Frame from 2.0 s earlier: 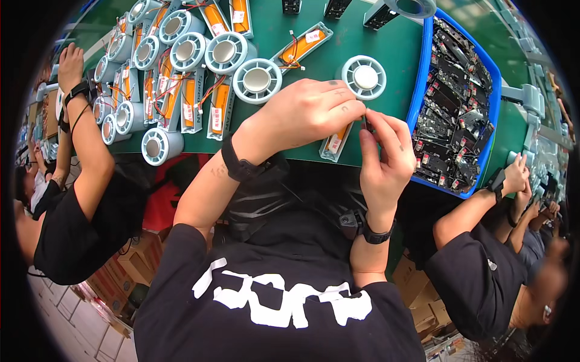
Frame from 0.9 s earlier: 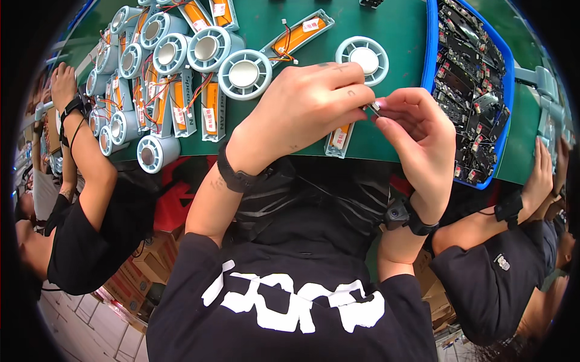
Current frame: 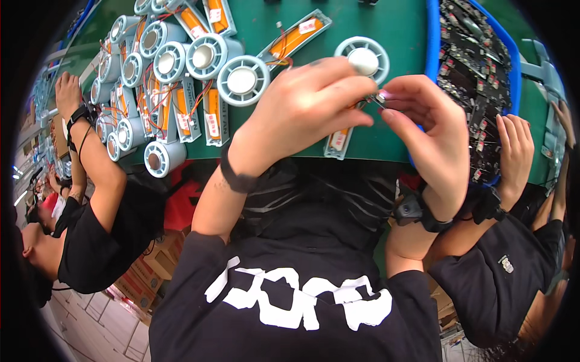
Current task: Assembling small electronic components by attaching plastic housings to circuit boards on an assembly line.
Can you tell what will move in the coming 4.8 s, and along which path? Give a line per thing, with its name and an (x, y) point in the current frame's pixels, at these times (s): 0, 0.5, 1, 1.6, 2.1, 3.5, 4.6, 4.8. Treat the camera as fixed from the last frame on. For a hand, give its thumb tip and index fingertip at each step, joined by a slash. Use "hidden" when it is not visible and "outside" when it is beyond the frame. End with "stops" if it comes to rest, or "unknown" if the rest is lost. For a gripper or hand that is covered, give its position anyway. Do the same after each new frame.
light-blue handheld fan housing with battery: (357, 74) (357, 74) (357, 74) (354, 83) (353, 82) (354, 83) (365, 84) (365, 84)
narrow black circuit board: (382, 101) (379, 100) (372, 113) (363, 116) (369, 109) (375, 117) (382, 124) (383, 122)
left hand: (360, 117)/(363, 105) (347, 105)/(353, 88) (344, 89)/(345, 80) (333, 98)/(345, 82) (341, 104)/(348, 83) (331, 111)/(338, 84) (335, 122)/(351, 97) (336, 123)/(352, 99)
right hand: (385, 113)/(387, 90) (385, 107)/(385, 87) (368, 116)/(374, 99) (360, 117)/(369, 103) (370, 120)/(379, 101) (371, 126)/(374, 100) (371, 130)/(388, 104) (372, 126)/(389, 101)

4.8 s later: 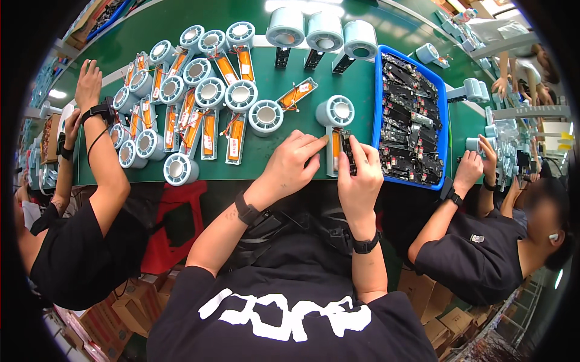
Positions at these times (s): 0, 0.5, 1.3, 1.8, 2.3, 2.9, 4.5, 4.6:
light-blue handheld fan housing with battery: (334, 128) (332, 125) (330, 126) (336, 129) (332, 133) (332, 129) (454, 43) (454, 43)
narrow black circuit board: (348, 151) (342, 138) (341, 137) (347, 154) (339, 157) (335, 143) (457, 55) (457, 55)
left hand: (316, 157)/(327, 138) (317, 160)/(330, 143) (315, 157)/(328, 140) (313, 154)/(330, 137) (309, 152)/(312, 143) (309, 150)/(312, 144) (336, 182)/(343, 170) (332, 189)/(339, 177)
right hand: (341, 155)/(351, 136) (346, 148)/(345, 131) (343, 154)/(342, 130) (336, 170)/(350, 148) (323, 165)/(341, 144) (322, 159)/(337, 136) (528, 101)/(531, 94) (511, 98)/(513, 93)

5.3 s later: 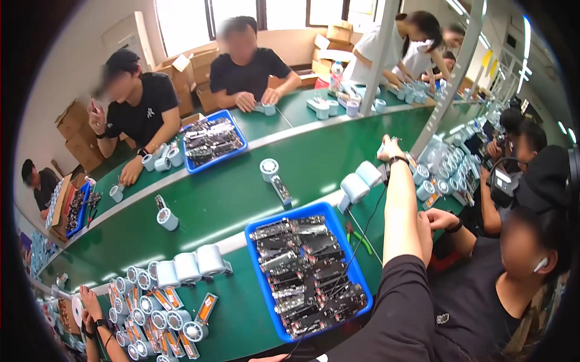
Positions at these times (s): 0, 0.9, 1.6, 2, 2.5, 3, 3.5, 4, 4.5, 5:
light-blue handheld fan housing with battery: (387, 149) (322, 124) (227, 342) (244, 331) (246, 323) stops
left hand: outside/(284, 353) outside (254, 336)/(243, 324) (236, 325)/(239, 326) (241, 332)/(245, 328) (251, 328)/(254, 325) (235, 341)/(224, 325) (236, 347)/(227, 329) (242, 340)/(235, 324) (239, 341)/(237, 324)
right hand: (375, 149)/(377, 143) (362, 105)/(369, 96) (221, 309)/(239, 315) (232, 303)/(253, 293) (321, 281)/(327, 274) (345, 276)/(342, 261) (258, 354)/(247, 347) (261, 341)/(258, 336) (255, 336)/(251, 328) (246, 332)/(240, 330)

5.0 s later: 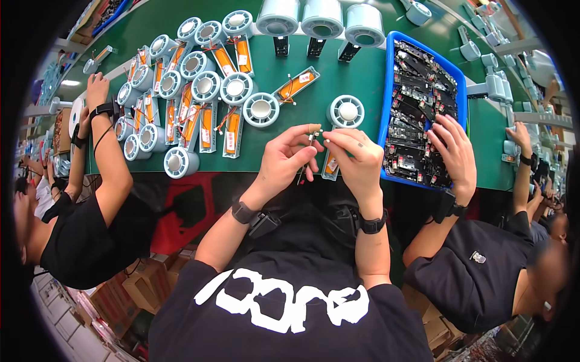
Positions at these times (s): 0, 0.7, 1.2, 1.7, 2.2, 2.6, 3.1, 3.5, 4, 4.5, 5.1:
narrow black circuit board: (307, 154) (309, 153) (312, 151) (312, 151) (313, 148) (317, 147) (317, 151) (317, 153) (318, 150) (329, 175) (372, 150)
left hand: (311, 149)/(317, 127) (317, 153)/(318, 128) (318, 153)/(319, 127) (320, 151)/(319, 127) (316, 145)/(321, 128) (315, 146)/(323, 133) (314, 150)/(326, 137) (318, 153)/(330, 141) (320, 152)/(328, 135) (321, 156)/(318, 143) (337, 145)/(345, 136)
right hand: (329, 141)/(327, 133) (326, 139)/(328, 137) (327, 137)/(330, 138) (326, 136)/(330, 138) (329, 141)/(333, 139) (328, 142)/(331, 140) (329, 146)/(331, 140) (332, 149)/(334, 143) (339, 148)/(342, 140) (321, 180)/(335, 158) (380, 155)/(378, 134)

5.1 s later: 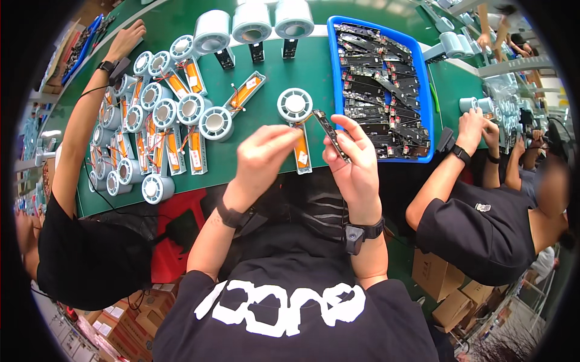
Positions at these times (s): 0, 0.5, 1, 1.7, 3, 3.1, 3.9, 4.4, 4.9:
narrow black circuit board: (332, 136) (304, 127) (299, 131) (323, 131) (316, 150) (317, 149) (317, 149) (326, 137) (324, 131)
left hand: (297, 140)/(302, 129) (274, 119)/(271, 115) (281, 133)/(279, 124) (299, 144)/(298, 135) (308, 149)/(303, 141) (308, 148)/(303, 141) (309, 146)/(300, 139) (293, 144)/(285, 131) (298, 143)/(299, 131)
right hand: (340, 139)/(335, 119) (300, 138)/(301, 119) (287, 136)/(295, 127) (315, 138)/(317, 123) (314, 156)/(313, 133) (315, 155)/(314, 132) (321, 155)/(312, 134) (319, 148)/(324, 121) (319, 139)/(321, 115)

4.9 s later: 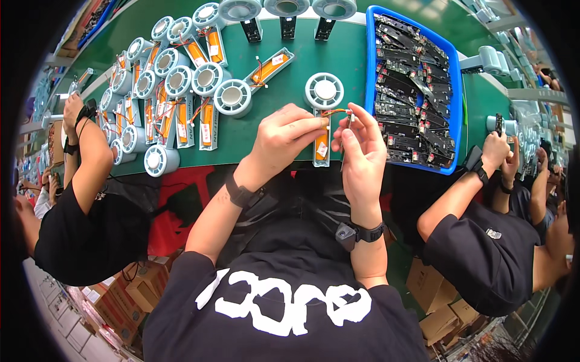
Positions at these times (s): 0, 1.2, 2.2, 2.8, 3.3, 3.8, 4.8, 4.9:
narrow black circuit board: (350, 123) (351, 129) (346, 139) (347, 140) (344, 141) (347, 138) (341, 138) (341, 139)
left hand: (320, 131)/(323, 118) (327, 135)/(330, 127) (325, 136)/(331, 131) (327, 141)/(326, 137) (320, 144)/(327, 133) (324, 141)/(327, 128) (329, 137)/(323, 132) (329, 138)/(321, 133)
right hand: (344, 130)/(350, 105) (339, 127)/(345, 110) (340, 147)/(348, 130) (340, 147)/(348, 130) (342, 145)/(344, 129) (341, 146)/(347, 130) (340, 144)/(344, 134) (340, 146)/(344, 135)

